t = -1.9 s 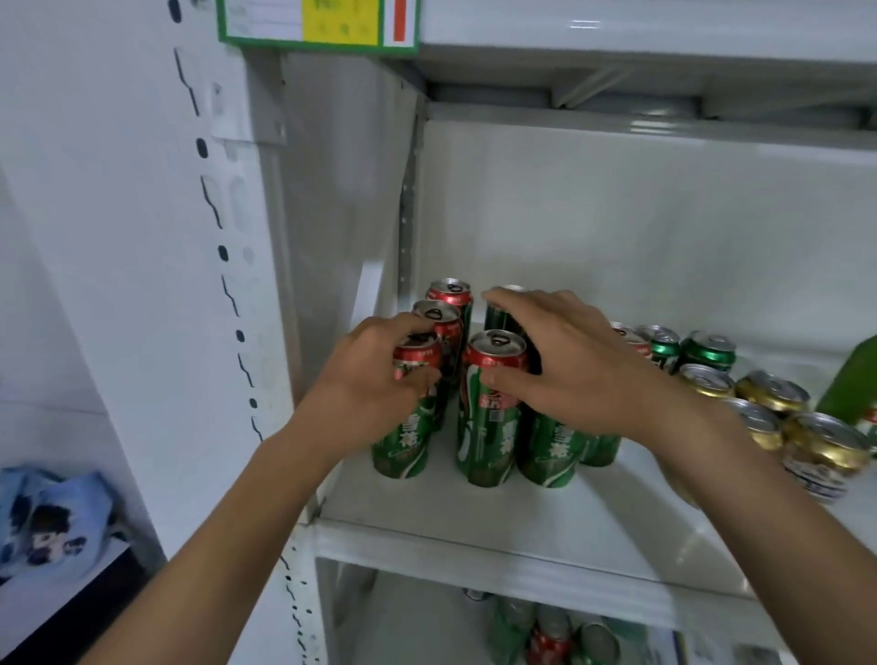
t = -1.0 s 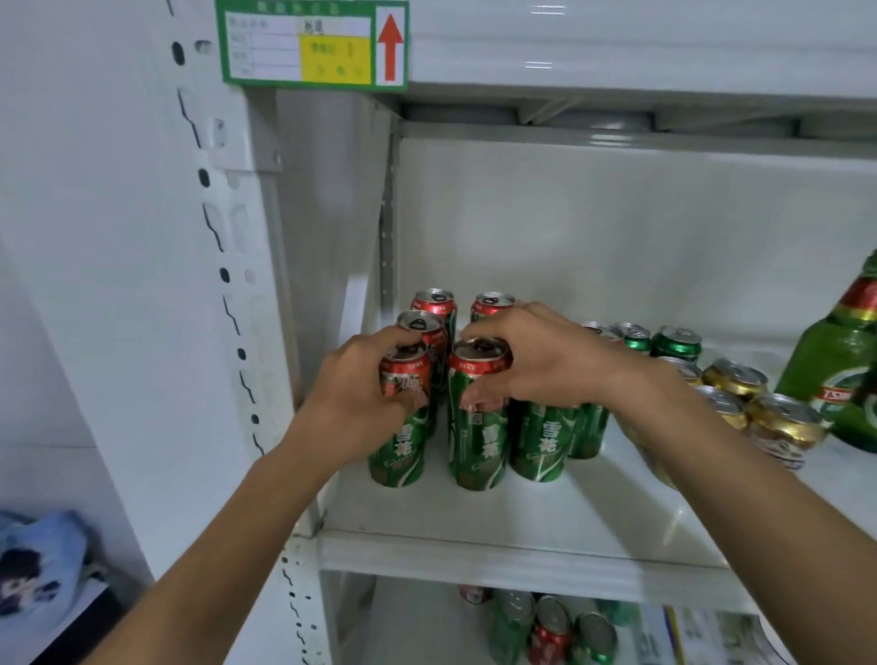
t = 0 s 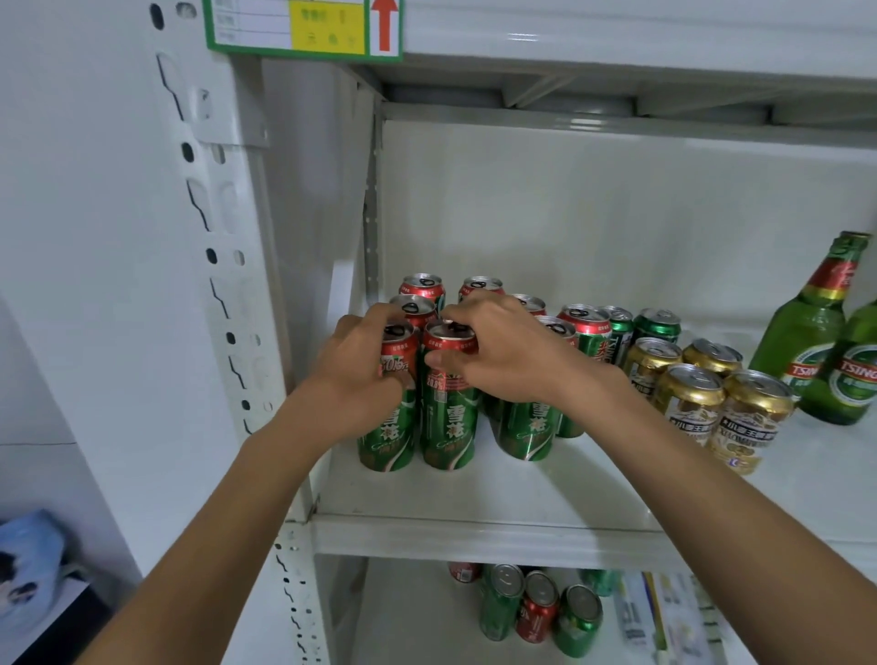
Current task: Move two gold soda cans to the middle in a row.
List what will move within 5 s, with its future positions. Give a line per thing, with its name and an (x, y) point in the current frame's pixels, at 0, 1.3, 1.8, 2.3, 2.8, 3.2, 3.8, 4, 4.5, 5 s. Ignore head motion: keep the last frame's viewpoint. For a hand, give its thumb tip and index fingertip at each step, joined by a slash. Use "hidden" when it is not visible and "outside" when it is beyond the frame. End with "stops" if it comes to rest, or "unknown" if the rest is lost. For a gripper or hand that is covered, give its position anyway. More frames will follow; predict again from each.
tall green and red can: (389, 406) (392, 398) (400, 386) stops
tall green and red can: (532, 398) (532, 398) (544, 391) (539, 395) (541, 396) (525, 402) (516, 403) stops
tall green and red can: (577, 367) (577, 367) (577, 367) (629, 368) (614, 376) (612, 392) (587, 398) (581, 400) (577, 405) (581, 410)
left hand: (407, 377)/(408, 308) (397, 383)/(422, 320) (578, 354)/(558, 308) (579, 365)/(545, 317) (585, 366)/(545, 330) (581, 363)/(527, 333) (570, 374)/(527, 327) (569, 383)/(521, 330) (565, 379)/(521, 335) (537, 300)/(522, 310)
right hand: (427, 359)/(443, 348) (428, 353)/(454, 356) (601, 348)/(586, 304) (576, 351)/(597, 317) (584, 362)/(577, 319) (584, 373)/(582, 340) (569, 375)/(562, 337) (572, 374)/(563, 337) (582, 373)/(562, 333) (570, 299)/(566, 314)

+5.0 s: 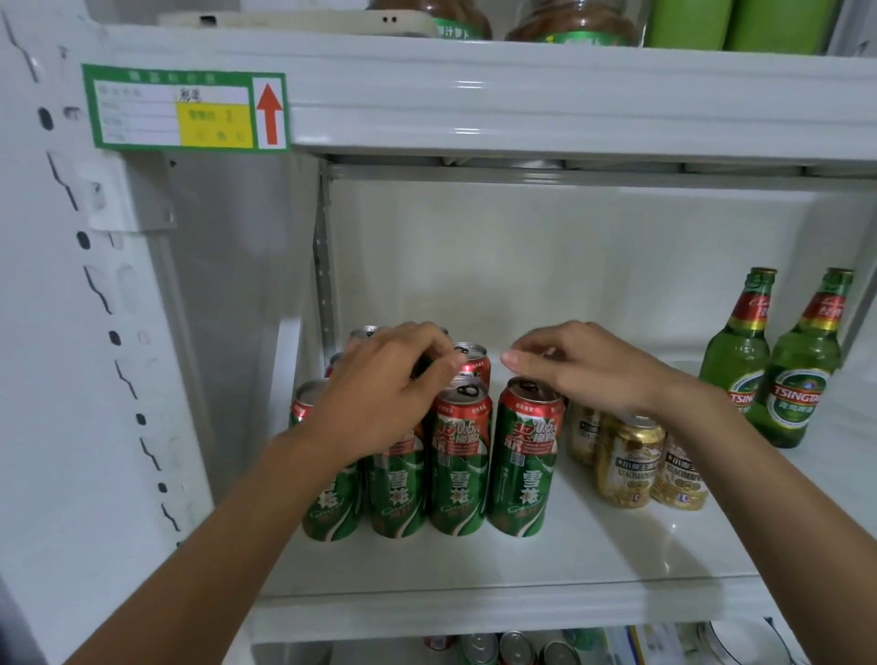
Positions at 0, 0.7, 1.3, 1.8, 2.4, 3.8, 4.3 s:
tall green and red can: (471, 365) (471, 367) (508, 379) stops
tall green and red can: (336, 367) (336, 367) (336, 367) (352, 380) (336, 376) (343, 378) (343, 378)
tall green and red can: (364, 337) (364, 337) (364, 337) (364, 337) (364, 337) (377, 355) (378, 356)
tall green and red can: (430, 345) (430, 345) (430, 345) (430, 345) (422, 356) (455, 367) (458, 367)
left hand: (465, 356)/(456, 364) (389, 320)/(403, 329) (387, 270)/(378, 332) (401, 365)/(368, 360) (378, 368)/(343, 361) (397, 358)/(371, 333) (397, 357)/(378, 329)
right hand: (500, 351)/(503, 364) (456, 368)/(463, 339) (509, 380)/(506, 368) (451, 331)/(470, 331) (411, 363)/(426, 322) (473, 380)/(442, 348) (482, 387)/(446, 354)

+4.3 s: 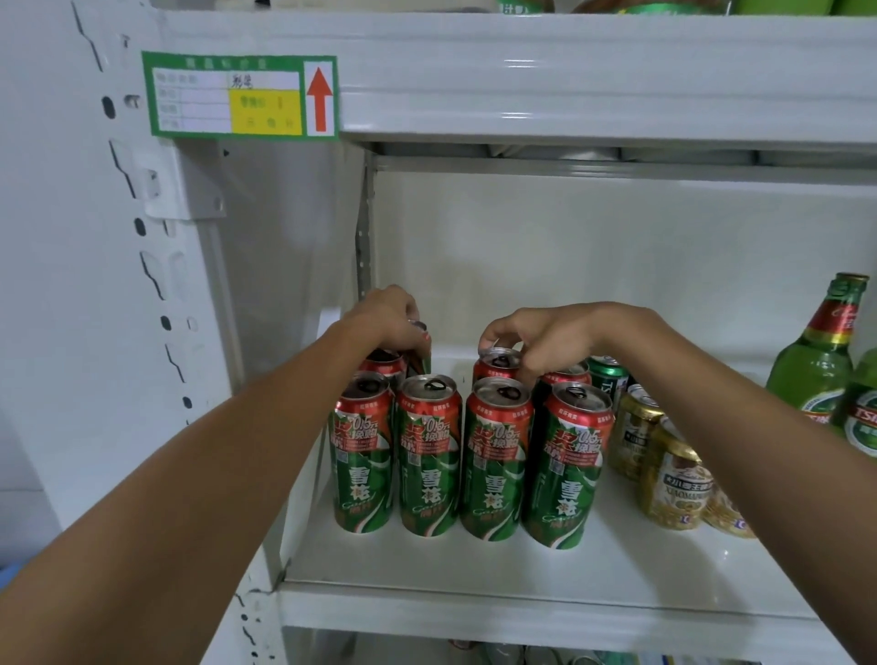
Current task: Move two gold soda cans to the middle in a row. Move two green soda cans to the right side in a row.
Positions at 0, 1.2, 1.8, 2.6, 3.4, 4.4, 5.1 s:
tall green and red can: (415, 351) (436, 363) stops
short gold can: (733, 505) (733, 505) (733, 505) (733, 505) (733, 505) (768, 478) (770, 482)
left hand: (434, 353)/(417, 324) (459, 370)/(451, 345) (450, 336)/(441, 338) (407, 349)/(391, 353) (675, 354)/(663, 330) (748, 445)/(736, 428) (735, 469)/(740, 439)
right hand: (521, 390)/(485, 352) (523, 390)/(488, 355) (514, 385)/(482, 347) (517, 351)/(511, 363) (731, 371)/(731, 367) (746, 401)/(736, 407) (764, 469)/(755, 439)

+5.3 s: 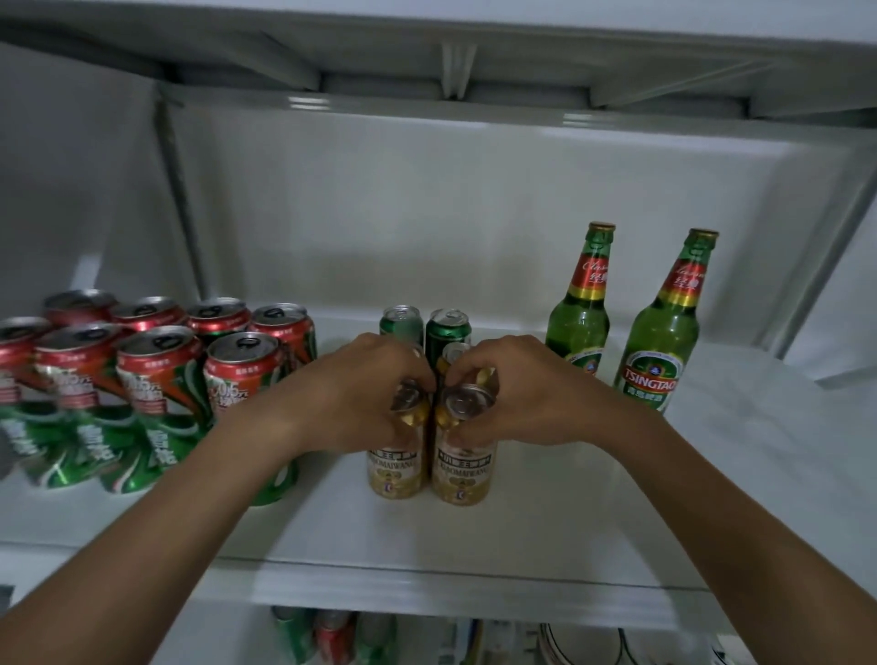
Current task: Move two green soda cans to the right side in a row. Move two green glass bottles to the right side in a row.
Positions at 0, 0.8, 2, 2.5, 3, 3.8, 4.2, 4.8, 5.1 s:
short gold can: (456, 362) (460, 376) (518, 413) stops
short green Tsingtao can: (401, 329) hidden (401, 339) (407, 338) (431, 289) (608, 376) (595, 440) (606, 429) (606, 429)
short green Tsingtao can: (448, 335) (448, 335) (447, 349) (446, 350) (504, 300) (671, 394) (654, 441) (646, 459) (646, 459)
left hand: (419, 439)/(439, 403) (424, 363)/(424, 345) (419, 311)/(416, 285) (417, 345)/(409, 310) (449, 294)/(443, 241) (635, 369)/(622, 320) (630, 436)/(606, 380) (650, 372)/(623, 361) (630, 257)/(574, 235)
right hand: (449, 434)/(447, 396) (441, 366)/(447, 338) (448, 318)/(456, 295) (433, 350)/(450, 307) (492, 317)/(502, 277) (688, 401)/(698, 366) (671, 445)/(670, 412) (681, 386)/(674, 367) (679, 264)/(686, 261)

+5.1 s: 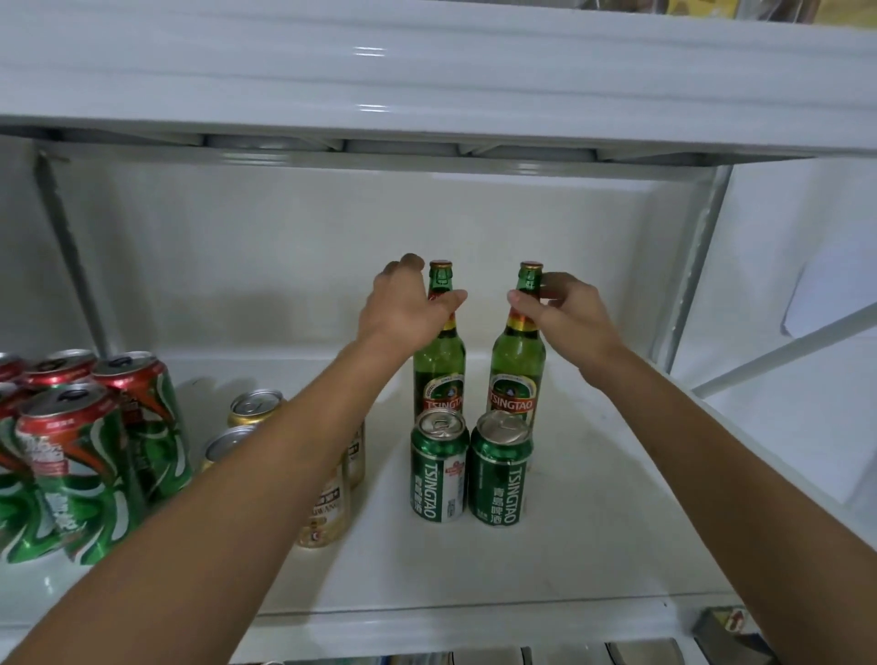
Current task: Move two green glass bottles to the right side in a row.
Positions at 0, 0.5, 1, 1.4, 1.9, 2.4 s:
green glass Tsingtao bottle: (440, 357) (473, 337) (630, 373) (644, 394) stops
green glass Tsingtao bottle: (518, 357) (567, 369) (710, 392) (722, 397) (698, 398) (704, 398)
left hand: (464, 290)/(423, 271) (502, 283)/(484, 278) (670, 301)/(649, 296) (690, 325)/(670, 322) (700, 330)/(667, 327) (695, 322)/(649, 284)
right hand: (508, 294)/(526, 290) (564, 303)/(567, 313) (716, 318)/(708, 327) (739, 322)/(720, 330) (702, 326)/(696, 331) (709, 323)/(718, 288)

